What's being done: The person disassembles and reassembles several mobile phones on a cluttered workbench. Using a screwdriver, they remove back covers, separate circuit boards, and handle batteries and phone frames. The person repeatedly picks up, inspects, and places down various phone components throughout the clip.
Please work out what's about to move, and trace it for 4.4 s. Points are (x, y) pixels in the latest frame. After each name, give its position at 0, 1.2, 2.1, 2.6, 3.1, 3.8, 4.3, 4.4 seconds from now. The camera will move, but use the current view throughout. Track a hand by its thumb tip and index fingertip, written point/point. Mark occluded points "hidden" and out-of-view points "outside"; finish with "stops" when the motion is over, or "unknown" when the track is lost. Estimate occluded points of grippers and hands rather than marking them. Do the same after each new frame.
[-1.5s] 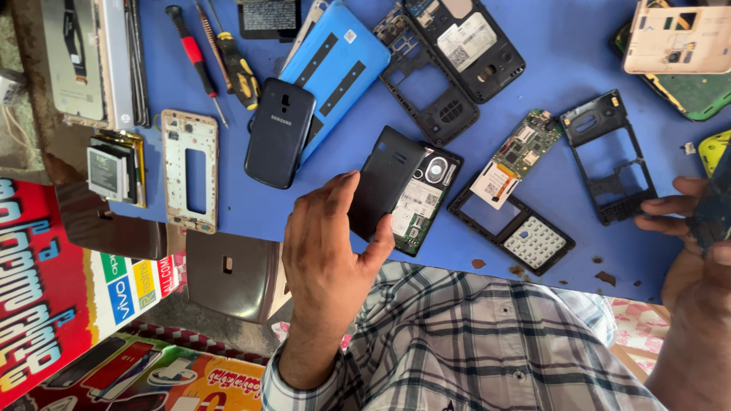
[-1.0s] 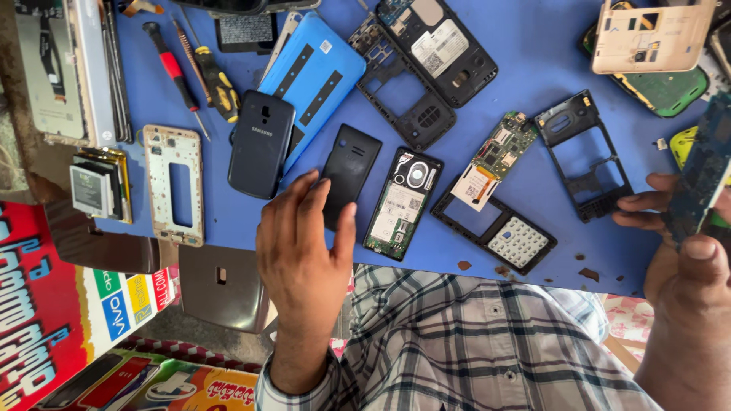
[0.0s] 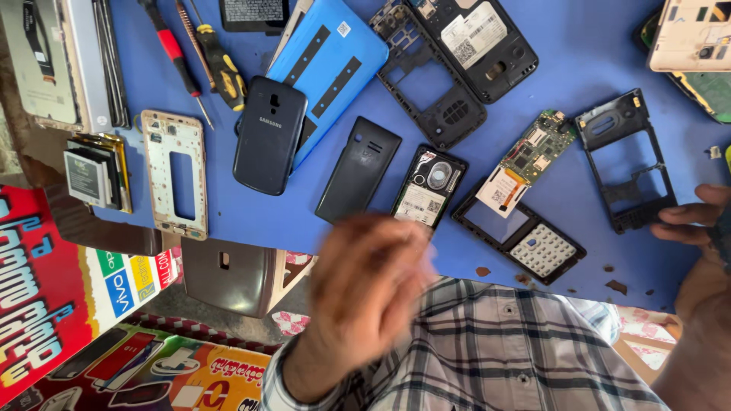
black phone back cover: (358, 171) (376, 202) (432, 205) stops
circuit board with screen and white keypad: (723, 231) (730, 224) (728, 229) (728, 230) (728, 226) outside outside outside
left hand: (426, 272)/(415, 253) (385, 232)/(343, 183) (446, 246)/(409, 201) (447, 245)/(411, 203) (441, 241)/(408, 199) (432, 243)/(404, 191) (432, 238)/(401, 196) (431, 240)/(400, 196)
right hand: outside/(708, 211) outside/(703, 209) outside/(705, 211) outside/(703, 213) (729, 262)/(702, 214) (730, 270)/(689, 228) outside/(697, 263) (728, 292)/(702, 253)

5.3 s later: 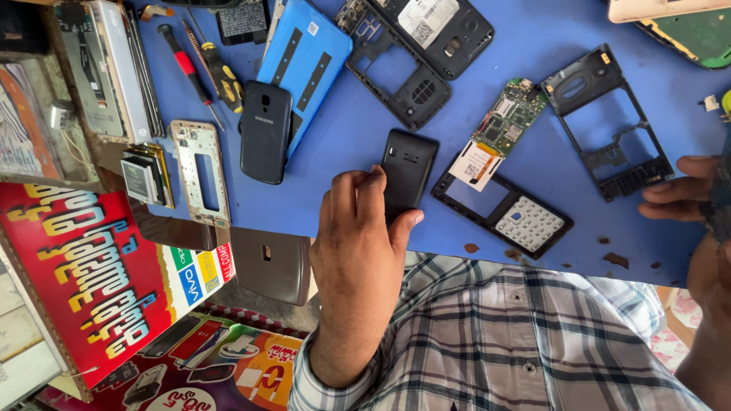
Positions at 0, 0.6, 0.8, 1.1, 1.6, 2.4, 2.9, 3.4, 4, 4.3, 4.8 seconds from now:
black phone back cover: (405, 177) (405, 179) (405, 187) (400, 187) (445, 229) (460, 233) (466, 225) (464, 222) (458, 230) (454, 235) (469, 248)
black phone body with speaker and white label: hidden hidden (395, 183) (398, 178) (446, 222) (461, 226) (467, 217) (465, 217) hidden hidden hidden
circuit board with screen and white keypad: (722, 192) (685, 130) (630, 116) (621, 118) (626, 96) stops
green and black screwdriver: hidden hidden (715, 118) outside (496, 178) (538, 164) (550, 156) (546, 162) (606, 188) (532, 244) (555, 200)
left hand: (420, 215)/(378, 176) (417, 216)/(370, 168) (413, 220)/(373, 183) (398, 210)/(375, 175) (424, 235)/(424, 201) (430, 253)/(420, 216) (421, 254)/(424, 206) (412, 231)/(419, 206) (397, 205)/(416, 197) (409, 200)/(433, 197) (427, 277)/(429, 230)
right hand: (720, 233)/(690, 172) (657, 207)/(688, 173) (634, 174)/(653, 144) (635, 168)/(674, 136) (473, 259)/(483, 204) (496, 244)/(516, 211) (515, 229)/(530, 207) (507, 243)/(526, 204) (502, 292)/(540, 202) (490, 246)/(501, 235) (496, 270)/(521, 218)

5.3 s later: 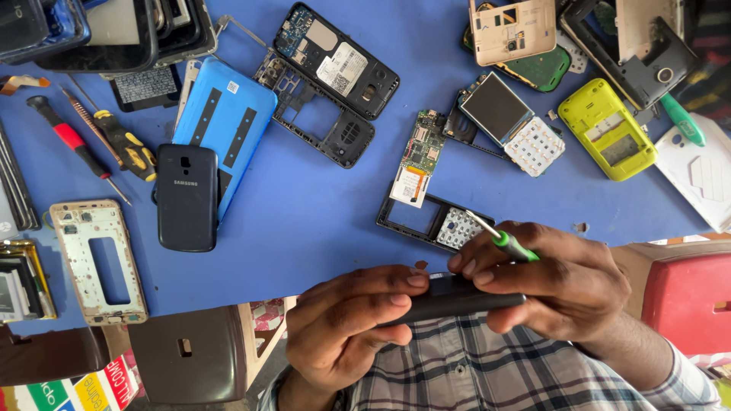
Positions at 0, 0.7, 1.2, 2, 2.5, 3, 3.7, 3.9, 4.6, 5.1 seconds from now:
black phone back cover: (451, 300) (457, 299) (453, 302) (455, 301) (467, 308) (452, 283) (442, 271) (439, 265) (376, 319) (381, 313)
black phone body with speaker and white label: hidden hidden hidden hidden hidden hidden (440, 266) (436, 260) (347, 267) (343, 259)
green and black screwdriver: (507, 242) (524, 233) (542, 271) (534, 251) (558, 252) (522, 175) (532, 183) (508, 177) (426, 255) (423, 249)
left hand: (408, 337)/(404, 297) (410, 346)/(400, 312) (408, 333)/(395, 304) (416, 338)/(403, 314) (431, 339)/(419, 325) (431, 334)/(445, 330) (391, 290)/(383, 261) (390, 290)/(384, 260) (389, 328)/(353, 308) (383, 319)/(355, 302)
right hand: (503, 328)/(487, 276) (527, 312)/(491, 276) (521, 353)/(496, 303) (522, 353)/(495, 294) (546, 346)/(513, 301) (511, 270)/(490, 216) (523, 271)/(499, 244) (503, 262)/(487, 238) (391, 343)/(383, 295) (388, 313)/(387, 291)

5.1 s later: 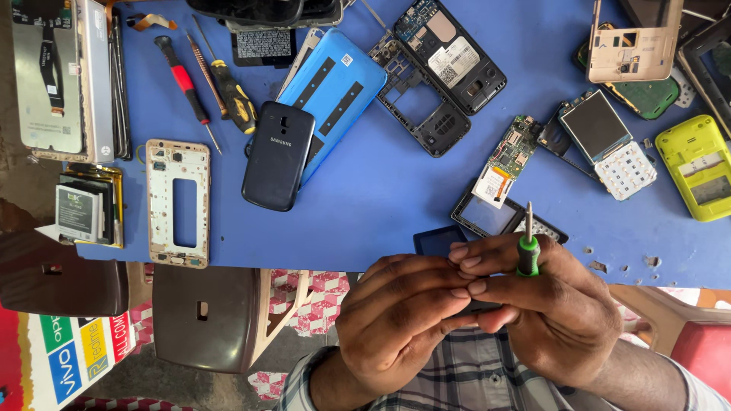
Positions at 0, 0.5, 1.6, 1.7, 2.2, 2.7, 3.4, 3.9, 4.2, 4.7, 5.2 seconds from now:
black phone back cover: (474, 304) (467, 295) (419, 243) (415, 237) (460, 260) (488, 269) (499, 259) (510, 271) (547, 268) (643, 276) (643, 275)
black phone body with speaker and white label: (440, 244) (431, 242) (427, 232) (423, 225) (471, 254) (492, 262) (495, 250) (471, 250) (434, 240) (421, 218) (425, 219)
green and black screwdriver: (528, 249) (526, 239) (507, 204) (508, 208) (573, 192) (567, 209) (559, 188) (558, 178) (601, 165) (724, 207) hidden
left hand: (475, 310)/(456, 287) (459, 302)/(447, 282) (375, 231)/(369, 207) (364, 229)/(360, 205) (425, 283)/(417, 248) (466, 288)/(497, 251) (483, 294)/(470, 224) (433, 253)/(468, 230) (409, 240)/(418, 246) (404, 212)/(376, 196) (413, 214)/(406, 206)
right hand: (477, 306)/(480, 283) (469, 318)/(474, 277) (478, 278)/(476, 232) (478, 283)/(477, 234) (526, 267)/(527, 229) (518, 250)/(522, 226) (509, 293)/(521, 204) (528, 266)/(523, 198) (590, 271)/(562, 201) (690, 309)/(673, 229) (703, 303)/(674, 240)

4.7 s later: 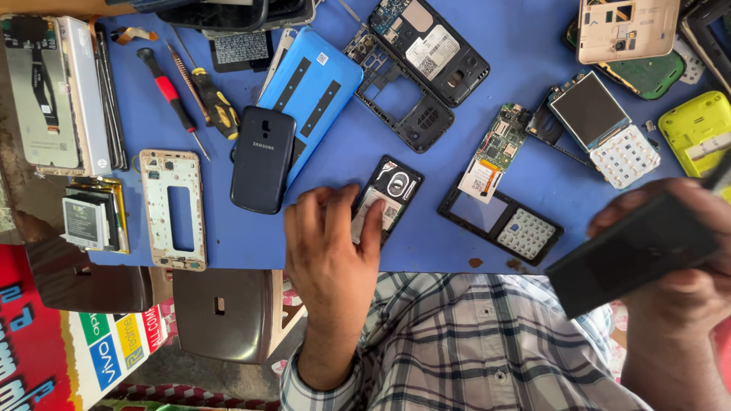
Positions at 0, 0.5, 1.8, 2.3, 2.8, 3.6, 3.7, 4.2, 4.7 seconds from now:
black phone body with speaker and white label: (384, 205) (385, 206) (397, 219) stops
left hand: (381, 201)/(351, 186) (390, 203)/(380, 195) (381, 194)/(360, 195) (382, 192)/(365, 193) (373, 206)/(367, 194) (390, 215)/(378, 205) (390, 215)/(385, 201) (377, 210)/(375, 200) (382, 206)/(383, 194)
right hand: (681, 287)/(668, 202) (712, 280)/(682, 214) (676, 265)/(638, 221) (653, 250)/(635, 224) (655, 227)/(639, 227) (657, 234)/(638, 225) (654, 235)/(636, 225) (668, 239)/(636, 220) (678, 283)/(638, 216)

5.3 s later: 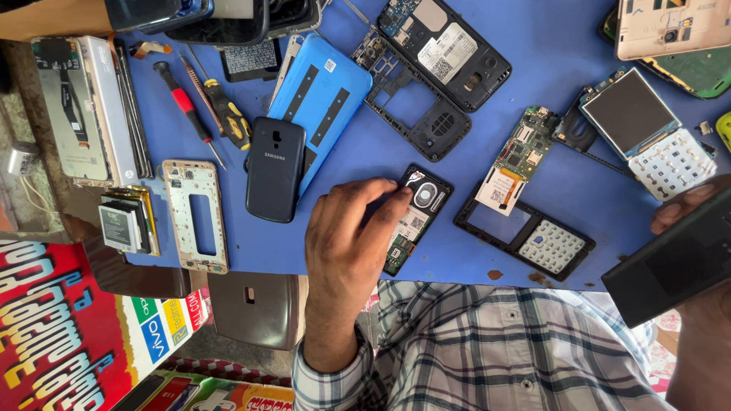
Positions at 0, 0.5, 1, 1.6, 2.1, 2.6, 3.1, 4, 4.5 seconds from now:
black phone back cover: (680, 261) (679, 263) (676, 264) (675, 268) (673, 267) (668, 270) (670, 275) (668, 278) (667, 281)
left hand: (402, 207)/(401, 192) (390, 205)/(398, 190) (394, 198)/(393, 186) (402, 213)/(403, 196) (410, 205)/(405, 196) (400, 208)/(396, 197) (393, 195)/(397, 175) (419, 212)/(410, 202) (417, 210)/(411, 201)
right hand: outside/(693, 220) outside/(690, 218) outside/(687, 222) (706, 248)/(685, 228) (709, 248)/(682, 222) (693, 234)/(685, 228) (701, 236)/(689, 228) stops

